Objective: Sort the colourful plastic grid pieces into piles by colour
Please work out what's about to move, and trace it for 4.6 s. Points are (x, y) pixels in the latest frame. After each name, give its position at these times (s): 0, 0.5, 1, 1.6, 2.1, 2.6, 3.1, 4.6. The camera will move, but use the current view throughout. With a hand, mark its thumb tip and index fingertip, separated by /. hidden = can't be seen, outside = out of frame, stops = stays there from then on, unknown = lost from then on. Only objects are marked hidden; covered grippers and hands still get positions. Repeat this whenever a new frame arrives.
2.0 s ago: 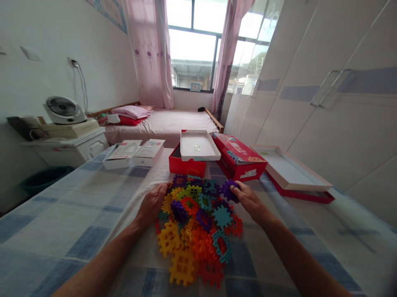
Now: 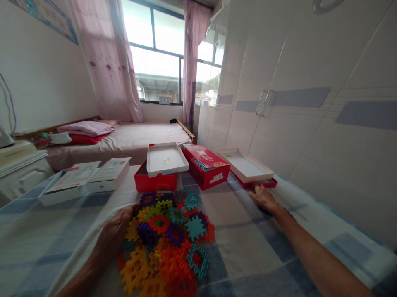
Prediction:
purple window grid piece: (196, 216) (196, 216) (198, 213) (179, 229) (182, 234) (148, 225) (169, 204) hidden
purple solid grid piece: (175, 235) (175, 235) (175, 235) (173, 236) (178, 241) (146, 231) (165, 210) hidden
purple grid piece: (147, 233) (147, 233) (147, 233) (147, 233) (147, 233) (145, 230) (164, 207) hidden
right hand: (251, 191)/(251, 189) (201, 215)/(196, 212) (200, 210)/(198, 207) (179, 236)/(174, 225) (175, 250)/(178, 232) (139, 237)/(141, 219) (160, 207)/(165, 200) (180, 210)/(172, 202)

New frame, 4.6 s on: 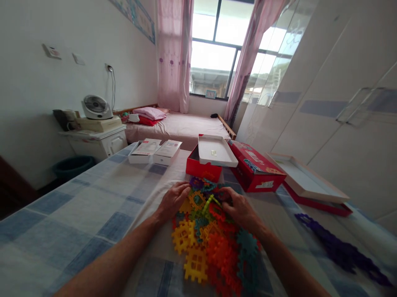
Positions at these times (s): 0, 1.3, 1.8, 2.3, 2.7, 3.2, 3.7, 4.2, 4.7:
purple grid piece: (196, 183) (198, 179) (228, 178) (306, 220) hidden hidden hidden hidden hidden
purple grid piece: hidden hidden hidden hidden hidden hidden (196, 188) (232, 178) (305, 222)
left hand: (190, 189)/(194, 187) (189, 195)/(193, 183) (189, 194)/(193, 184) (191, 193)/(195, 187) (190, 191)/(192, 195) (187, 191)/(189, 189) (187, 184)/(184, 185) (188, 187)/(190, 188) (186, 183)/(191, 190)
right hand: (226, 203)/(218, 193) (199, 177)/(200, 179) (228, 178)/(227, 171) (309, 212)/(309, 206) (220, 198)/(216, 201) (218, 196)/(216, 193) (207, 185)/(204, 181) (240, 178)/(240, 174) (321, 218)/(319, 212)

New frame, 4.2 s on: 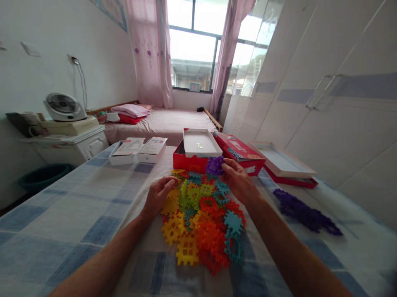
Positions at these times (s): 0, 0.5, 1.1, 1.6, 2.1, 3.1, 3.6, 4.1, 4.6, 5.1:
purple grid piece: (215, 167) (280, 197) (280, 197) hidden hidden hidden hidden hidden hidden hidden
bunch of teal grid pieces: (221, 191) (221, 191) (221, 191) (224, 189) (225, 190) (226, 189) (222, 187) (216, 172) (261, 189) (339, 260)
left hand: (174, 181)/(178, 182) (171, 178)/(178, 184) (168, 176)/(176, 183) (168, 176)/(175, 183) (168, 177)/(175, 183) (170, 177)/(177, 184) (169, 177)/(177, 184) (169, 177)/(177, 184) (171, 179)/(176, 186) (172, 179)/(175, 185)
right hand: (222, 166)/(223, 162) (293, 192)/(292, 187) (221, 198)/(220, 185) (224, 193)/(225, 182) (229, 189)/(224, 185) (230, 186)/(229, 188) (220, 193)/(221, 186) (212, 174)/(216, 172) (253, 186)/(252, 183) (308, 217)/(306, 209)

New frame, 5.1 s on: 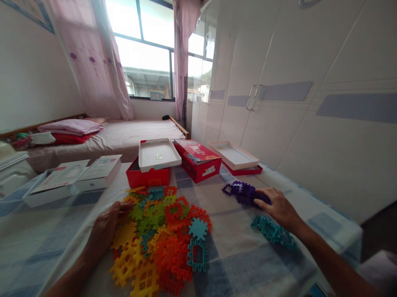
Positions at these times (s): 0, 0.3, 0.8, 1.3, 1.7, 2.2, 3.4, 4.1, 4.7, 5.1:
teal solid grid piece: (198, 228) (198, 228) (198, 228) (198, 228) (198, 228) (198, 228) (198, 228) (199, 253) (146, 249) (160, 235)
teal arch grid piece: (197, 254) (197, 254) (197, 254) (197, 254) (197, 254) (197, 254) (197, 254) (204, 253) (151, 249) (164, 235)
right hand: (255, 200)/(254, 193) (238, 191)/(237, 184) (252, 178)/(249, 178) (260, 204)/(260, 197) (244, 195)/(247, 188) (239, 192)/(240, 184) (199, 232)/(196, 218) (205, 257)/(200, 248) (149, 250)/(142, 245) (161, 235)/(159, 234)

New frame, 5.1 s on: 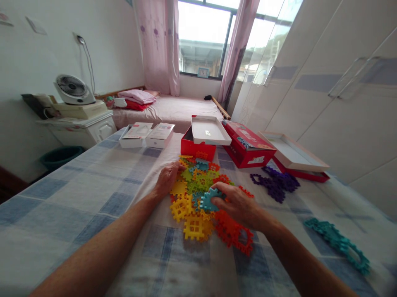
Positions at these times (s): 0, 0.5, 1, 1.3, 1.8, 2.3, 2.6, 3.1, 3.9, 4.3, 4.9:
teal solid grid piece: (211, 200) (201, 194) (231, 181) (323, 214) (334, 229) hidden hidden hidden hidden hidden hidden
teal arch grid piece: (213, 201) (202, 196) (232, 183) (324, 217) hidden hidden hidden hidden hidden hidden hidden
bunch of teal grid pieces: (202, 166) (202, 166) (202, 166) (202, 166) (202, 166) (202, 166) (202, 166) (206, 171) (205, 168) (202, 169) (211, 158)
left hand: (178, 162)/(185, 171) (179, 162)/(185, 171) (179, 162)/(186, 171) (181, 163)/(185, 171) (181, 163)/(185, 171) (179, 162)/(185, 170) (181, 163)/(189, 168) (181, 164)/(188, 172) (188, 170)/(194, 174) (192, 174)/(195, 177) (194, 177)/(196, 173)
right hand: (213, 200)/(211, 198) (201, 195)/(202, 190) (240, 173)/(237, 175) (321, 201)/(320, 198) (349, 214)/(343, 210) (213, 168)/(210, 161) (205, 167)/(202, 163) (213, 164)/(214, 166) (205, 165)/(204, 166) (201, 169)/(200, 168) (214, 155)/(214, 155)

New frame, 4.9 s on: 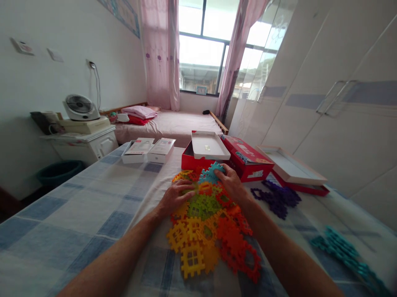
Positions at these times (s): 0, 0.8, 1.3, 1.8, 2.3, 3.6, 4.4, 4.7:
bunch of teal grid pieces: (212, 173) (325, 239) (309, 233) stops
yellow solid grid piece: (180, 206) (180, 206) (180, 206) (186, 203) (230, 205) (229, 202) stops
teal solid grid piece: hidden hidden hidden (178, 208) (178, 208) (347, 265) hidden hidden
left hand: (195, 193)/(197, 189) (184, 183)/(184, 183) (165, 173)/(172, 175) (169, 173)/(176, 177) (174, 173)/(178, 178) (173, 176)/(177, 180) (175, 175)/(181, 181) (176, 175)/(181, 181)
right hand: (214, 170)/(214, 171) (325, 232)/(323, 228) (230, 210)/(223, 200) (185, 210)/(181, 195) (222, 203)/(220, 187) (342, 263)/(367, 255) (242, 208)/(238, 198) (226, 203)/(226, 193)

